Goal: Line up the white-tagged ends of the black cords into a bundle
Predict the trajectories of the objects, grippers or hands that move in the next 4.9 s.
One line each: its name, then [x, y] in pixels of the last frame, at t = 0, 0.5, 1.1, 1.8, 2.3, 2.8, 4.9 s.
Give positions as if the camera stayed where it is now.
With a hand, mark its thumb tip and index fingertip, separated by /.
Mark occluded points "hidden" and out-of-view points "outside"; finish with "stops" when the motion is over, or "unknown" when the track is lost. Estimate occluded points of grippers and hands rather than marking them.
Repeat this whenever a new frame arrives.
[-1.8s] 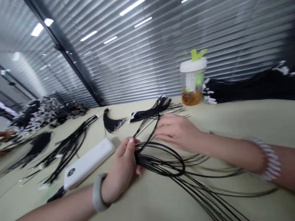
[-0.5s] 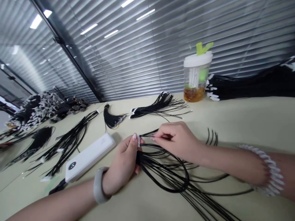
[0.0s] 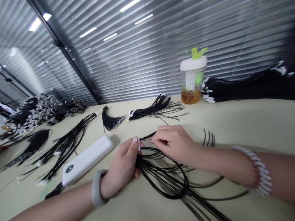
looped bundle of black cords with white connector: [166, 171] [166, 172] [168, 174] [170, 174] [169, 178] [168, 178] [167, 166]
left hand: [141, 138]/[143, 151] [142, 138]/[144, 151] [146, 140]/[145, 156] [148, 141]/[146, 156] [148, 141]/[145, 156] [147, 140]/[145, 157] [140, 137]/[145, 148]
right hand: [156, 139]/[158, 147] [157, 140]/[163, 148] [153, 141]/[160, 148] [155, 143]/[161, 149] [156, 145]/[157, 149] [154, 147]/[153, 148] unknown

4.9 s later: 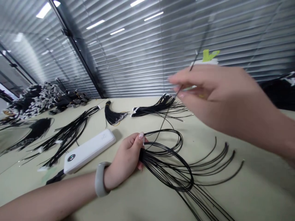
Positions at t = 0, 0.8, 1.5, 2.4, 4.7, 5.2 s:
looped bundle of black cords with white connector: [168, 165] [167, 166] [169, 168] [170, 171] [171, 169] [171, 159]
left hand: [144, 134]/[147, 145] [147, 134]/[146, 148] [149, 137]/[148, 150] [150, 138]/[147, 152] [149, 137]/[148, 152] [147, 135]/[150, 146]

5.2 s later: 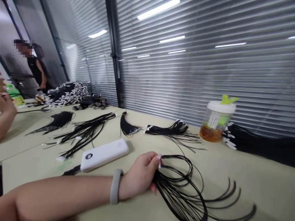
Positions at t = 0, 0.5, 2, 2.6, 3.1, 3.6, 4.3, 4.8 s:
looped bundle of black cords with white connector: [181, 188] [178, 187] [179, 190] [181, 202] [182, 196] [180, 190] [178, 192] [178, 192]

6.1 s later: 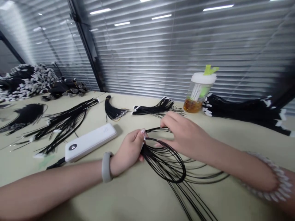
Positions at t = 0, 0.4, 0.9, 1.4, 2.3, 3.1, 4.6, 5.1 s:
looped bundle of black cords with white connector: [166, 158] [163, 167] [140, 193] [141, 196] [139, 190] [142, 198] [134, 204] outside
left hand: [147, 133]/[147, 146] [145, 135]/[146, 146] [128, 148]/[128, 161] [130, 149]/[129, 163] [127, 146]/[130, 160] [131, 154]/[129, 170] [122, 153]/[123, 167] [121, 161]/[124, 173]
right hand: [156, 143]/[164, 136] [158, 156]/[173, 171] [129, 171]/[135, 185] [130, 172]/[131, 182] [157, 136]/[152, 124] [138, 157]/[145, 172] [136, 196]/[160, 220] [130, 208]/outside

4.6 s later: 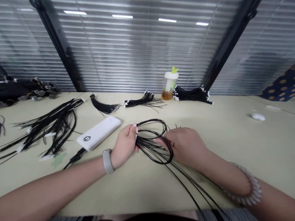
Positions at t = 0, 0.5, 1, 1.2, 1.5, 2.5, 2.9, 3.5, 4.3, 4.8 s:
looped bundle of black cords with white connector: [156, 147] [159, 155] [160, 161] [160, 163] [160, 164] [158, 154] [160, 159] [161, 159] [161, 159] [163, 164]
left hand: [138, 125]/[140, 134] [141, 128]/[143, 137] [140, 130]/[143, 138] [140, 130]/[143, 139] [141, 132]/[144, 139] [142, 125]/[141, 138] [146, 129]/[145, 140] [147, 130]/[145, 141] [147, 130]/[145, 143] [150, 134]/[144, 147]
right hand: [157, 141]/[170, 148] [154, 150]/[158, 158] [150, 152]/[159, 165] [149, 155]/[160, 166] [151, 154]/[160, 163] [169, 124]/[163, 119] [159, 136]/[160, 140] [160, 137]/[158, 141] [160, 139]/[159, 143] [156, 140]/[158, 144]

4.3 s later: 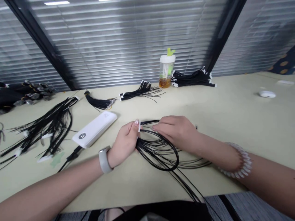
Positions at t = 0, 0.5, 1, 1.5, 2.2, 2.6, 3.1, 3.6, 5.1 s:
looped bundle of black cords with white connector: [159, 149] [162, 153] [160, 155] [161, 157] [153, 138] [155, 142] [157, 146] [158, 145] [160, 149]
left hand: [142, 120]/[141, 134] [146, 125]/[141, 139] [146, 125]/[141, 139] [147, 126]/[140, 140] [131, 114]/[133, 128] [133, 116]/[134, 129] [137, 117]/[137, 130] [139, 117]/[138, 131] [143, 121]/[140, 136]
right hand: [157, 129]/[156, 133] [153, 130]/[156, 134] [157, 132]/[155, 134] [156, 130]/[155, 133] [162, 116]/[169, 118] [154, 141]/[168, 147] [150, 138]/[159, 146] [160, 127]/[163, 133] [155, 125]/[157, 132]

